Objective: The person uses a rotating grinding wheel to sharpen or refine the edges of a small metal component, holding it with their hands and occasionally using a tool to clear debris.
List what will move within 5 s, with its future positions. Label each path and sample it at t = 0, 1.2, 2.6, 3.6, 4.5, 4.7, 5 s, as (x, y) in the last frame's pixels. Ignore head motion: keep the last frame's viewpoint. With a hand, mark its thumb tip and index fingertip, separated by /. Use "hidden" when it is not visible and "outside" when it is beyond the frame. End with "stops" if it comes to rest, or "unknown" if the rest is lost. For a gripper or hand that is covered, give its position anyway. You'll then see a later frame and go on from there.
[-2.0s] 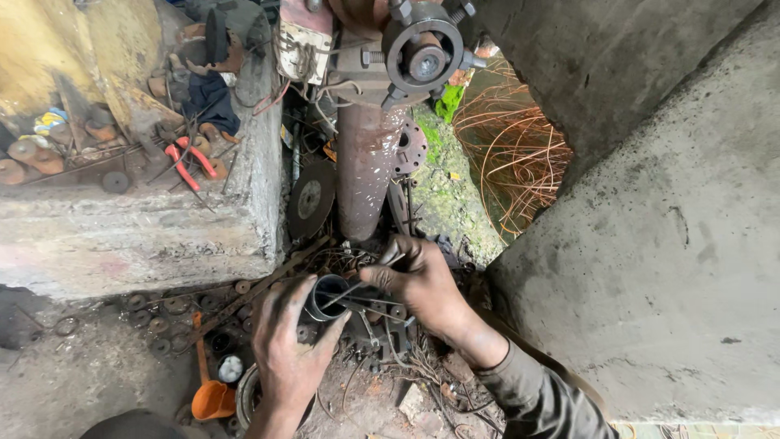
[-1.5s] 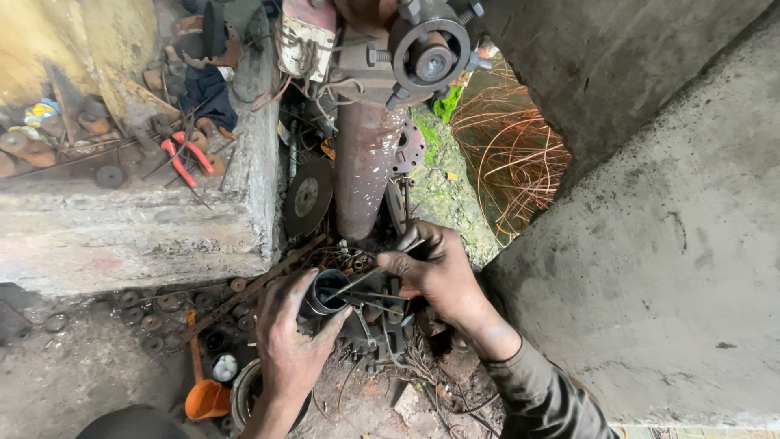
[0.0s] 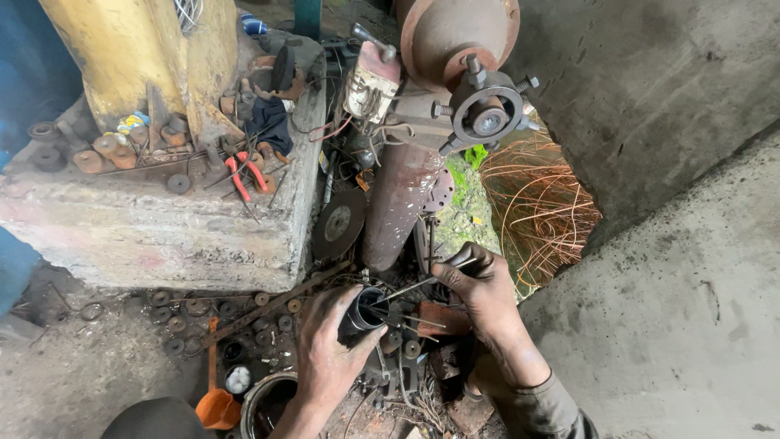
small black cup: (364, 312) (352, 317) (327, 312) (257, 282) (154, 151) (140, 159) (155, 164)
thin metal rod tool: (420, 284) (560, 179) (498, 164) (499, 171) (557, 197) (532, 185) (522, 171)
left hand: (383, 328)/(357, 287) (357, 337)/(335, 301) (332, 331)/(311, 297) (283, 290)/(255, 266) (178, 168)/(156, 152) (166, 174)/(143, 154) (141, 192)/(121, 181)
right hand: (436, 268)/(450, 274) (590, 179)/(591, 194) (489, 188)/(501, 194) (496, 185)/(509, 189) (549, 212)/(563, 196) (532, 193)/(544, 201) (520, 175)/(534, 191)

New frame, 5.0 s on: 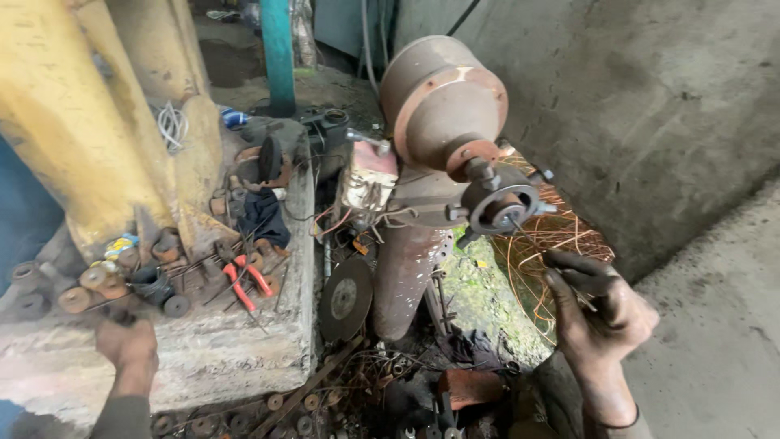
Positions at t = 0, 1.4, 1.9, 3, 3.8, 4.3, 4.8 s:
thin metal rod tool: (551, 259) (532, 241) (540, 250) (517, 247) (525, 249) (531, 250) (531, 248)
metal switch lever: (367, 139) (366, 128) (385, 138) stops
left hand: (150, 304)/(129, 296) (336, 107)/(343, 108) (337, 175)/(326, 172) (514, 247)/(526, 254) (515, 259)/(530, 261) (521, 246)/(531, 253) (521, 243)/(534, 249)
right hand: (550, 263)/(568, 280) (533, 275)/(549, 271) (530, 278)/(543, 274) (533, 284)/(535, 289) (554, 281)/(549, 271) stops

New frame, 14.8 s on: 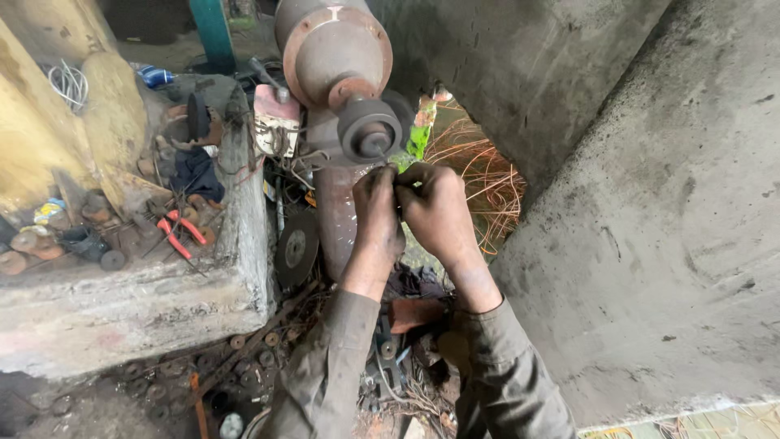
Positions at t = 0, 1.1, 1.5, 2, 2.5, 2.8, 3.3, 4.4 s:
left hand: (389, 167)/(396, 177) (393, 160)/(400, 173) (394, 167)/(401, 176) (395, 160)/(405, 170) (398, 164)/(406, 166) (399, 163)/(405, 170) (395, 163)/(404, 172) (397, 156)/(407, 162)

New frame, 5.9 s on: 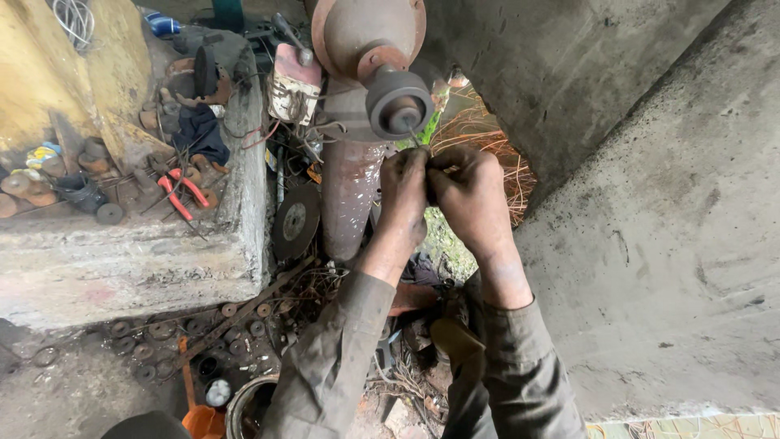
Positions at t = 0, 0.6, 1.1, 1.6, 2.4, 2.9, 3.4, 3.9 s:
left hand: (423, 149)/(433, 159) (421, 150)/(432, 160) (421, 147)/(431, 155) (421, 152)/(433, 161) (423, 150)/(432, 163) (422, 147)/(430, 158) (403, 162)/(409, 159) (378, 146)/(388, 136)
right hand: (433, 170)/(427, 163) (430, 172)/(426, 166) (431, 170)/(427, 163) (433, 168)/(427, 160) (430, 168)/(424, 160) (432, 171)/(427, 159) (419, 174)/(414, 158) (369, 184)/(365, 159)

